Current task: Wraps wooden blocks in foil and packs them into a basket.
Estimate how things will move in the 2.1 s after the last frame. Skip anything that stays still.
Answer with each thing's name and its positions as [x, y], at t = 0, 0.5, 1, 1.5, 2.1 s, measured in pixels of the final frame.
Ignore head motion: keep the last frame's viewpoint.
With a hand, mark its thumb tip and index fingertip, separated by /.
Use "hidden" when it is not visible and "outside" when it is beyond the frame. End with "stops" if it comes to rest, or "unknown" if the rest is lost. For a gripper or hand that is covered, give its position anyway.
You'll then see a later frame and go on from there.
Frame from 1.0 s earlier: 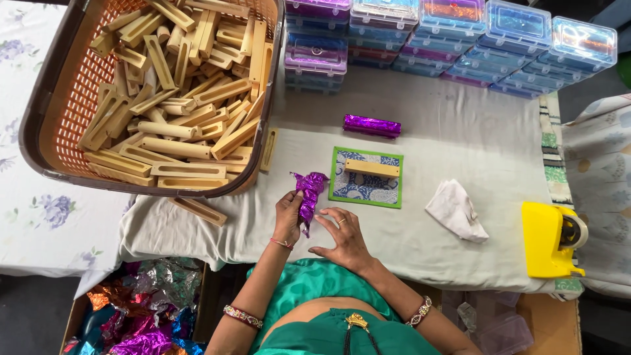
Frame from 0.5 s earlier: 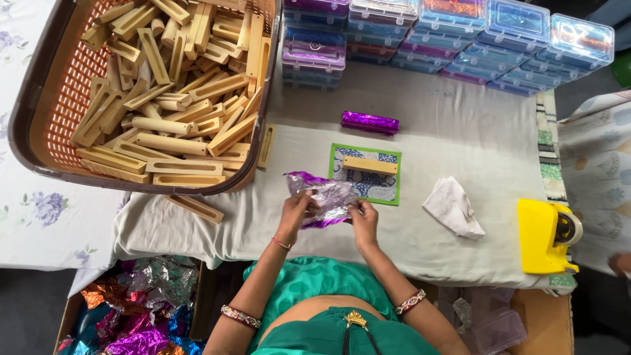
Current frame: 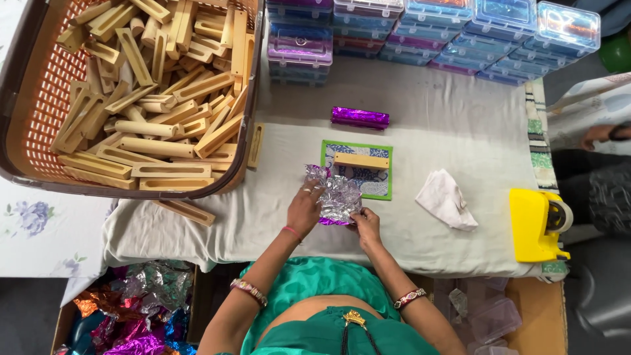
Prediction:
left hand: [318, 202]/[322, 188] [328, 214]/[327, 186] [311, 216]/[302, 184] [330, 200]/[327, 171] [333, 205]/[328, 169]
right hand: [353, 212]/[352, 210] [328, 210]/[323, 194] [327, 198]/[339, 172] [342, 188]/[351, 170] [374, 169]/[372, 153]

